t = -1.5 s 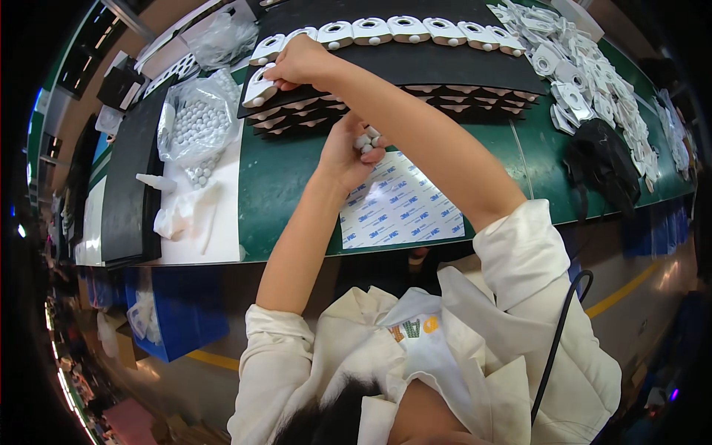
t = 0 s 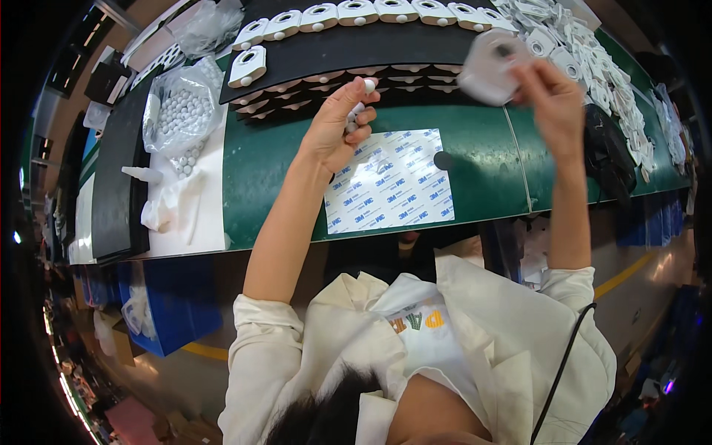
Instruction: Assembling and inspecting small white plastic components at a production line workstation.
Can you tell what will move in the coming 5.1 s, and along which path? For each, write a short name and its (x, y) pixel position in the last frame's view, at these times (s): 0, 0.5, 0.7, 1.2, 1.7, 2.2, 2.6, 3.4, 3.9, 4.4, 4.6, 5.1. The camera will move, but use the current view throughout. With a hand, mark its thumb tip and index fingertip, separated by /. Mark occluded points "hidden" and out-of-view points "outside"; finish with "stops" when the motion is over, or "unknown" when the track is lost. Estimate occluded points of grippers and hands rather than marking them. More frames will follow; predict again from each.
white plastic bracket with round hole: (493, 67) (394, 148) (390, 151) (386, 159) (451, 104) (447, 105) (430, 102) (295, 49) (289, 51) stops
white wiping cloth: (185, 206) (185, 206) (185, 206) (185, 206) (185, 206) (185, 206) (185, 206) (185, 206) (185, 206) (187, 198) (225, 133) (465, 142)
handful of small white balls: (355, 116) (355, 120) (355, 117) (355, 121) (369, 111) (372, 112) (375, 112) (359, 99) (371, 114) (371, 113) (350, 119) (354, 115)
left hand: (363, 81)/(373, 83) (372, 83)/(375, 76) (367, 81)/(376, 79) (373, 88)/(379, 75) (407, 121)/(401, 102) (413, 132)/(402, 109) (419, 137)/(397, 119) (394, 91)/(381, 92) (390, 92)/(386, 89) (384, 88)/(381, 85) (356, 76)/(366, 66) (372, 85)/(370, 81)
right hand: (516, 69)/(510, 70) (412, 151)/(409, 144) (409, 153)/(405, 146) (409, 155)/(405, 145) (456, 112)/(441, 102) (454, 113)/(439, 102) (446, 113)/(433, 104) (299, 38)/(308, 37) (211, 178)/(203, 174) (194, 189)/(186, 174) (286, 95)/(270, 67) (461, 138)/(461, 129)

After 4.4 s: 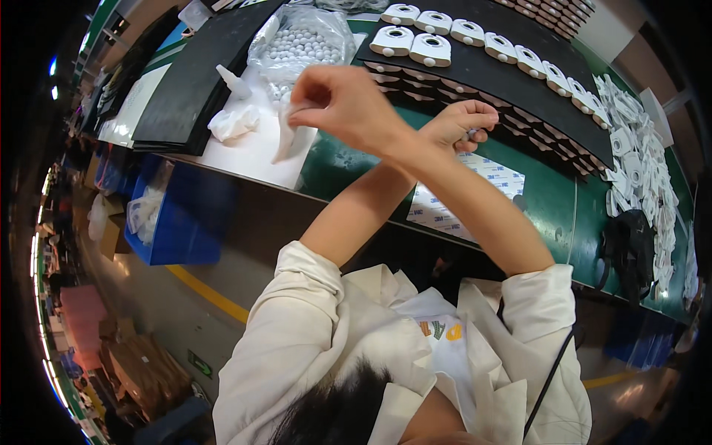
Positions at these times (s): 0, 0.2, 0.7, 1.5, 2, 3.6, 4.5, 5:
white wiping cloth: (288, 125) (389, 84) (538, 191) (527, 185) (391, 97) (268, 109) stops
handful of small white balls: (473, 133) (458, 131) (460, 129) (468, 154) hidden hidden hidden hidden
left hand: (494, 119)/(490, 116) (481, 99)/(488, 95) (485, 112)/(483, 107) (505, 147)/(508, 140) (378, 116)/(383, 108) outside (554, 351)/(610, 306) (541, 104)/(539, 86)
right hand: (298, 120)/(296, 103) (452, 86)/(451, 58) (537, 187)/(539, 179) (534, 197)/(535, 181) (586, 333)/(589, 317) unknown

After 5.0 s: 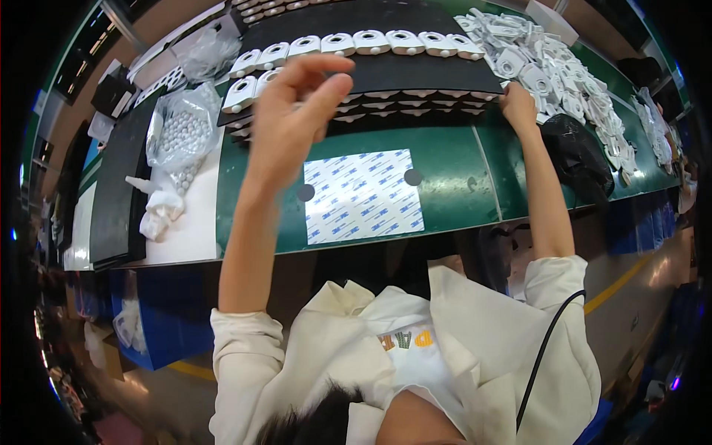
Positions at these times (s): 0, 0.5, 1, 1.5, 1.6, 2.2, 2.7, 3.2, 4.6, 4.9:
white plastic bracket with round hole: hidden (520, 82) (365, 159) (361, 169) (362, 167) (390, 136) (412, 115) (411, 115) (309, 75) (309, 75)
handful of small white balls: hidden (335, 138) (322, 125) (322, 135) (322, 136) (328, 141) (347, 132) (346, 132) (341, 151) (354, 131)
left hand: (349, 85)/(347, 69) (352, 111)/(359, 104) (320, 91)/(341, 100) (335, 103)/(343, 92) (337, 103)/(344, 94) (348, 107)/(357, 98) (379, 139)/(374, 122) (383, 146)/(377, 128) (358, 113)/(368, 120) (356, 114)/(368, 125)
right hand: (506, 94)/(512, 94) (530, 79)/(534, 70) (383, 162)/(378, 153) (375, 171)/(372, 165) (376, 169)/(374, 163) (393, 148)/(387, 139) (417, 126)/(409, 115) (415, 126)/(408, 115) (520, 81)/(518, 70) (522, 100)/(523, 94)

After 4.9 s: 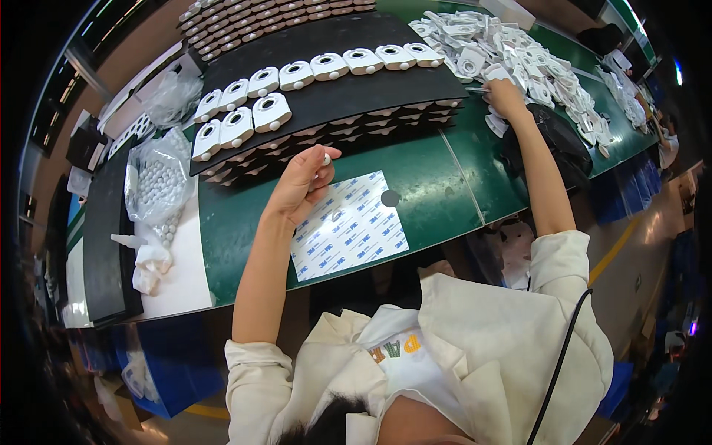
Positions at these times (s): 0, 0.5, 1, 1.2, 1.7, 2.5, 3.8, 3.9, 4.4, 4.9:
white plastic bracket with round hole: (485, 89) (402, 123) (336, 198) (339, 196) (334, 209) (383, 141) (310, 97) stops
handful of small white balls: (324, 162) (305, 179) (304, 178) (304, 177) (306, 177) hidden (312, 177) (310, 179) (315, 172) (313, 171)
left hand: (323, 146)/(336, 154) (323, 149)/(326, 142) (317, 142)/(322, 135) (320, 143)/(323, 134) (318, 143)/(326, 130) (348, 166)/(349, 153) (324, 161)/(331, 141) (320, 166)/(326, 141) (320, 149)/(328, 139) (316, 145)/(326, 139)
right hand: (487, 96)/(487, 90) (421, 127)/(419, 120) (352, 199)/(347, 193) (353, 198)/(349, 192) (353, 202)/(347, 195) (386, 148)/(375, 139) (325, 88)/(328, 83) (339, 84)/(339, 75) (499, 133)/(501, 106) (471, 100)/(468, 94)

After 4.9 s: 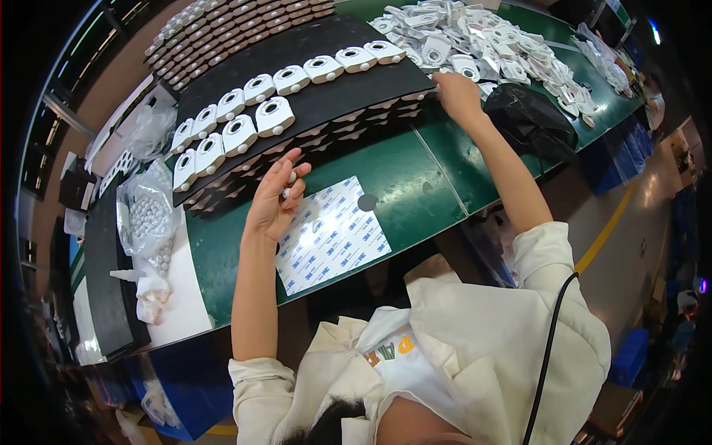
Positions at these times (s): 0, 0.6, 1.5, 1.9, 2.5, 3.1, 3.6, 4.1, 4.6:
white plastic bracket with round hole: (434, 80) (412, 163) (315, 200) (314, 210) (313, 220) (352, 165) (343, 177) (349, 146) (348, 151)
left hand: (288, 160)/(298, 152) (285, 156)/(291, 158) (289, 155)/(295, 148) (284, 154)/(295, 147) (285, 157)/(294, 146) (299, 163)/(305, 153) (310, 168)/(312, 155) (318, 170)/(315, 170) (314, 166)/(314, 175)
right hand: (444, 89)/(440, 84) (423, 169)/(423, 154) (331, 197)/(325, 194) (329, 207)/(324, 199) (330, 209)/(322, 202) (352, 173)/(354, 160) (356, 174)/(356, 165) (355, 151)/(349, 137) (353, 154)/(351, 147)

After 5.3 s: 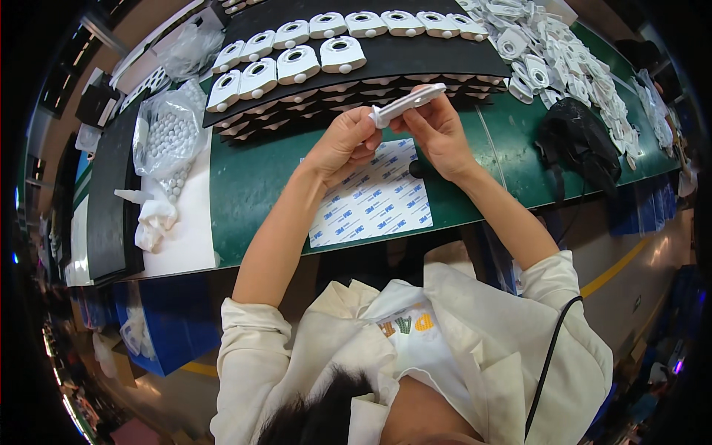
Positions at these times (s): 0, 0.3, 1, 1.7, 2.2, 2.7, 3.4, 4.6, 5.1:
white plastic bracket with round hole: (407, 105) (398, 99) (385, 51) stops
white plastic bracket with round hole: hidden hidden (523, 88) (516, 123) (505, 149) (403, 138) (364, 156) (427, 110) (415, 111)
handful of small white balls: hidden (354, 130) (353, 130) (353, 110) (358, 101) (354, 95) (354, 94) (386, 120) (390, 140)
left hand: (377, 115)/(368, 130) (383, 127)/(367, 134) (356, 104)/(365, 100) (348, 95)/(365, 104) (354, 102)/(359, 96) (350, 99)/(358, 92) (349, 99)/(355, 88) (385, 127)/(389, 113) (397, 153)/(389, 128)
right hand: (409, 113)/(406, 96) (402, 113)/(397, 93) (400, 37)/(405, 30) (515, 122)/(524, 121) (507, 156)/(526, 132) (427, 140)/(423, 132) (383, 157)/(379, 148) (430, 116)/(417, 105) (419, 125)/(407, 107)

